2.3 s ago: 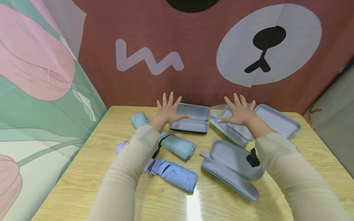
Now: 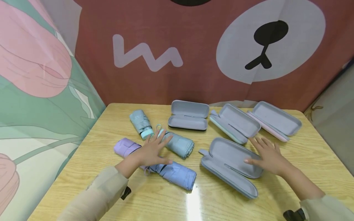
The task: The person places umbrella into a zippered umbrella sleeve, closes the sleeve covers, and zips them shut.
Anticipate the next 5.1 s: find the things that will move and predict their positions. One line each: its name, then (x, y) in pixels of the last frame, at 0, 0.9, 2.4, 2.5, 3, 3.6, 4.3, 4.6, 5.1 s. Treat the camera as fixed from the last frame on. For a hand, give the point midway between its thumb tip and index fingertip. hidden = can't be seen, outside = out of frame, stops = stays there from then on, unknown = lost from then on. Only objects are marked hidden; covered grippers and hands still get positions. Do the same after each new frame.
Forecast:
blue folded umbrella: (174, 173) (174, 173) (175, 171) (175, 170) (180, 162) (183, 152) (193, 151) (199, 152) (206, 154)
left hand: (174, 148) (174, 169) (174, 169) (174, 168) (180, 160) (183, 150) (194, 150) (199, 151) (205, 152)
right hand: (250, 148) (256, 154) (260, 158) (260, 158) (260, 156) stops

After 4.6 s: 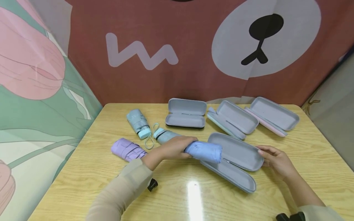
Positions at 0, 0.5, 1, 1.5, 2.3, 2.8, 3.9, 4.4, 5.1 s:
blue folded umbrella: (197, 150) (204, 152) (210, 154) (216, 160) (225, 167) (230, 172) (228, 175) (222, 169) (219, 164)
blue zippered umbrella case with gray lining: (231, 160) (231, 160) (231, 161) (231, 161) (231, 162) (231, 162) (229, 164) (226, 159) (223, 157)
left hand: (197, 149) (203, 150) (209, 151) (214, 157) (221, 162) (225, 166) (223, 169) (219, 164) (217, 161)
right hand: (260, 150) (260, 151) (260, 151) (260, 150) (261, 150) (261, 150) (259, 151) (255, 147) (250, 145)

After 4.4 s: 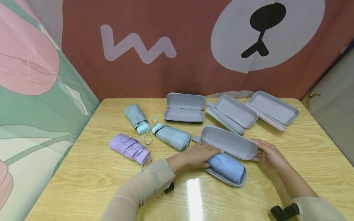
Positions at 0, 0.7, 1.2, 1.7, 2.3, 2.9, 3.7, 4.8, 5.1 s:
blue zippered umbrella case with gray lining: (225, 154) (222, 152) (222, 152) (222, 153) (222, 153) (221, 154) (220, 155) (219, 156) (219, 158)
left hand: (218, 159) (216, 157) (217, 158) (214, 155) (207, 151) (201, 146) (201, 138) (201, 147) (201, 148)
right hand: (254, 142) (249, 140) (250, 141) (251, 142) (251, 145) (250, 148) (247, 151) (241, 153) (238, 154)

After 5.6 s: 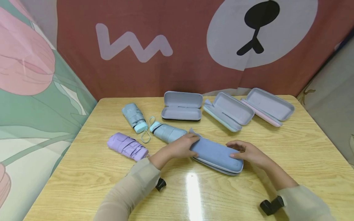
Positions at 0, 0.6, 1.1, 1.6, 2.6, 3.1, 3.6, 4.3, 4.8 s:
blue zippered umbrella case with gray lining: (216, 155) (216, 156) (216, 156) (216, 156) (215, 156) (212, 152) (210, 150) stops
left hand: (201, 147) (206, 149) (206, 151) (206, 150) (209, 153) (206, 150) stops
right hand: (230, 150) (226, 146) (220, 142) (219, 144) (225, 146) (233, 144) (237, 145) (241, 154) (241, 154)

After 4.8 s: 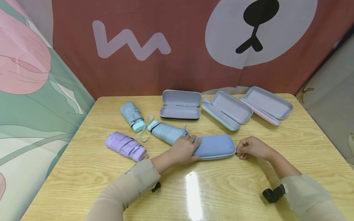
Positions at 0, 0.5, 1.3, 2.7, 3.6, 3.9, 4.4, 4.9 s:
left hand: (203, 149) (201, 152) (201, 152) (202, 153) (203, 155) (203, 157) (205, 156) (207, 156)
right hand: (239, 153) (238, 146) (236, 150) (229, 146) (223, 151) (224, 147) (224, 145) (226, 149)

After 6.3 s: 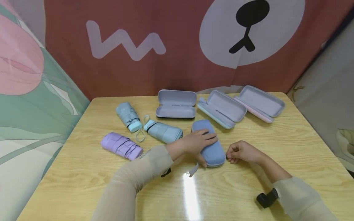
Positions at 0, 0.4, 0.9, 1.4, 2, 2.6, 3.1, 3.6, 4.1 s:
blue zippered umbrella case with gray lining: (209, 144) (210, 147) (213, 156) (207, 156) (200, 159) (197, 160) (196, 158) (196, 159) (191, 159)
left hand: (215, 152) (217, 154) (216, 156) (207, 156) (200, 158) (197, 159) (196, 157) (197, 158) (201, 160)
right hand: (230, 157) (235, 155) (236, 153) (231, 151) (228, 156) (222, 156) (225, 157) (225, 159) (219, 155)

